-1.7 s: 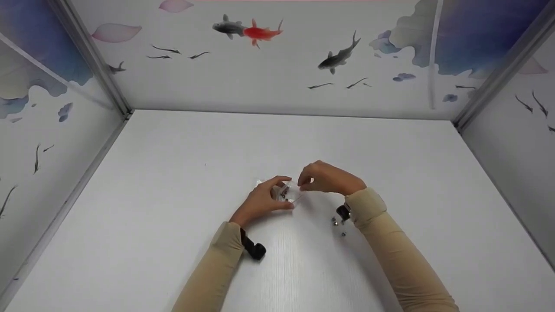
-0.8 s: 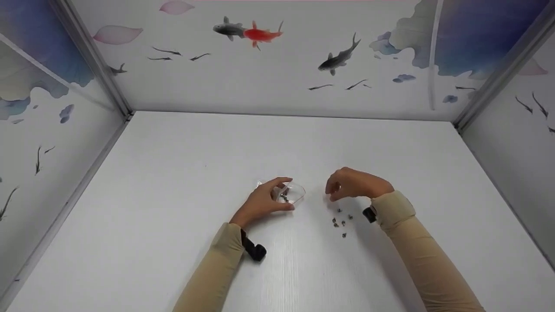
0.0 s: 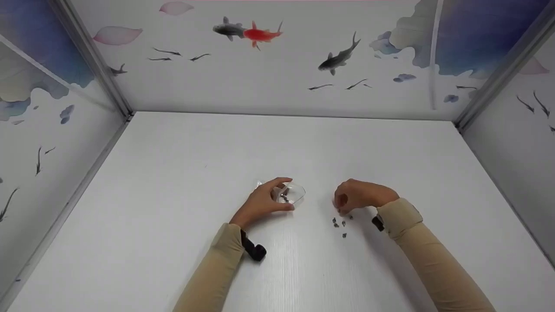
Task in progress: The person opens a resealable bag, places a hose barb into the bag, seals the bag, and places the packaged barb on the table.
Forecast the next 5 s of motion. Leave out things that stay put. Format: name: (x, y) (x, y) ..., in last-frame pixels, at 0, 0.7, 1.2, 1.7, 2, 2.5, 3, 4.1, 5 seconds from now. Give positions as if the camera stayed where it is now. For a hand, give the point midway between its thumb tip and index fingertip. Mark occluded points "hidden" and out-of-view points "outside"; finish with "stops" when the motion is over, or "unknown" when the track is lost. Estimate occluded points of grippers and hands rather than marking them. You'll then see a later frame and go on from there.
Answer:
small metal hose barb: (339, 211) (339, 211) (335, 206) (326, 199) (318, 194) (305, 189) hidden hidden hidden
right hand: (343, 213) (343, 214) (338, 208) (328, 199) (321, 194) (309, 190) (304, 190) (329, 198) (354, 219)

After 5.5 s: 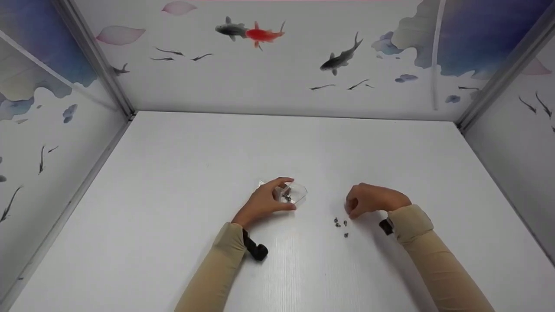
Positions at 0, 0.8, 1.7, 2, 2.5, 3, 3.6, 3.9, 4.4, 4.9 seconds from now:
small metal hose barb: (350, 216) (338, 202) (309, 191) hidden hidden hidden hidden hidden hidden hidden
right hand: (355, 217) (343, 204) (312, 192) (304, 192) (304, 193) (319, 201) (337, 214) (340, 219) stops

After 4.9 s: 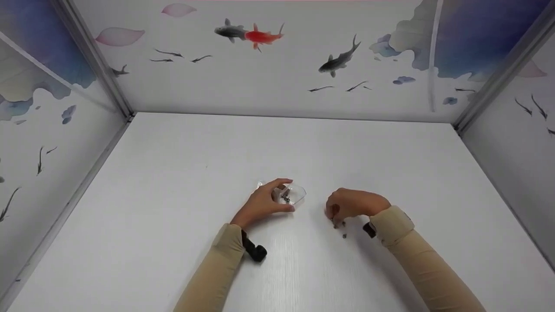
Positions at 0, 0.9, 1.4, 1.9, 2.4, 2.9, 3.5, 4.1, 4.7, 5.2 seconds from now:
small metal hose barb: (333, 220) (317, 205) (307, 197) hidden hidden hidden hidden hidden hidden hidden
small metal hose barb: (343, 224) (343, 224) (343, 224) (343, 224) (343, 224) (343, 224) (343, 224) (343, 224) (342, 223) (332, 211)
right hand: (337, 223) (322, 206) (311, 197) (305, 194) (307, 194) (323, 202) (343, 219) (348, 226) (347, 225) (337, 213)

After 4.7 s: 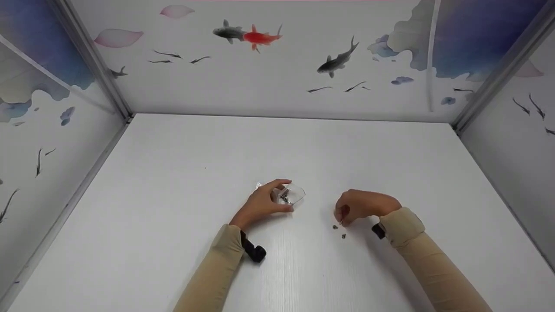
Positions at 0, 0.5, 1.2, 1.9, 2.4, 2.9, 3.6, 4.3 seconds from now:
small metal hose barb: (341, 223) (331, 211) (310, 196) hidden hidden hidden hidden hidden
right hand: (346, 225) (336, 214) (314, 198) (303, 193) (312, 197) (330, 210) (339, 230) (338, 229)

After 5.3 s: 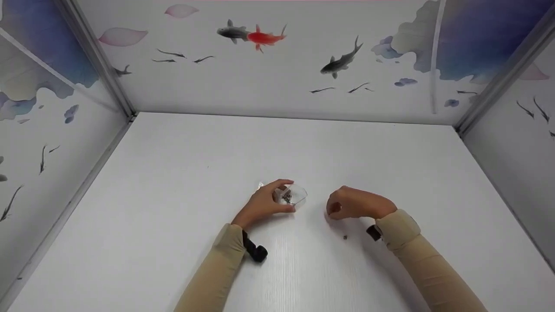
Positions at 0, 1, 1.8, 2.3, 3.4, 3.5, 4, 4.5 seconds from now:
small metal hose barb: (330, 217) (311, 199) (300, 193) hidden hidden hidden hidden hidden
right hand: (334, 218) (315, 200) (305, 195) (309, 197) (343, 230) (345, 233) (350, 239) (347, 235)

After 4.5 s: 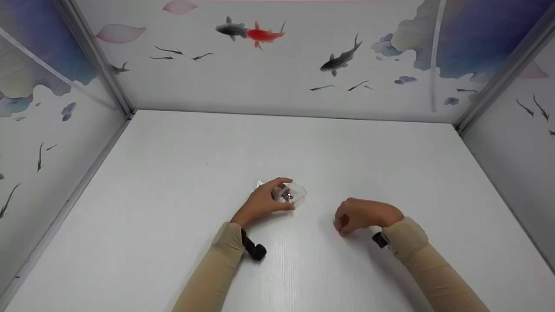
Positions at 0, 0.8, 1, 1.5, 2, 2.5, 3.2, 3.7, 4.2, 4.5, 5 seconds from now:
clear resealable plastic bag: (286, 193) (286, 193) (286, 193) (286, 193) (286, 194) (286, 194) (286, 197) (285, 198) (287, 198) (290, 194) (305, 187)
small metal hose barb: (341, 232) (325, 211) (319, 205) (305, 193) hidden hidden hidden hidden hidden hidden hidden
left hand: (298, 195) (298, 195) (297, 195) (298, 195) (297, 195) (298, 193) (294, 181) (296, 185) (292, 176) (291, 171) (296, 169)
right hand: (346, 233) (329, 213) (323, 206) (309, 194) (303, 192) (303, 192) (303, 206) (301, 208) (313, 197) (319, 187) (328, 171)

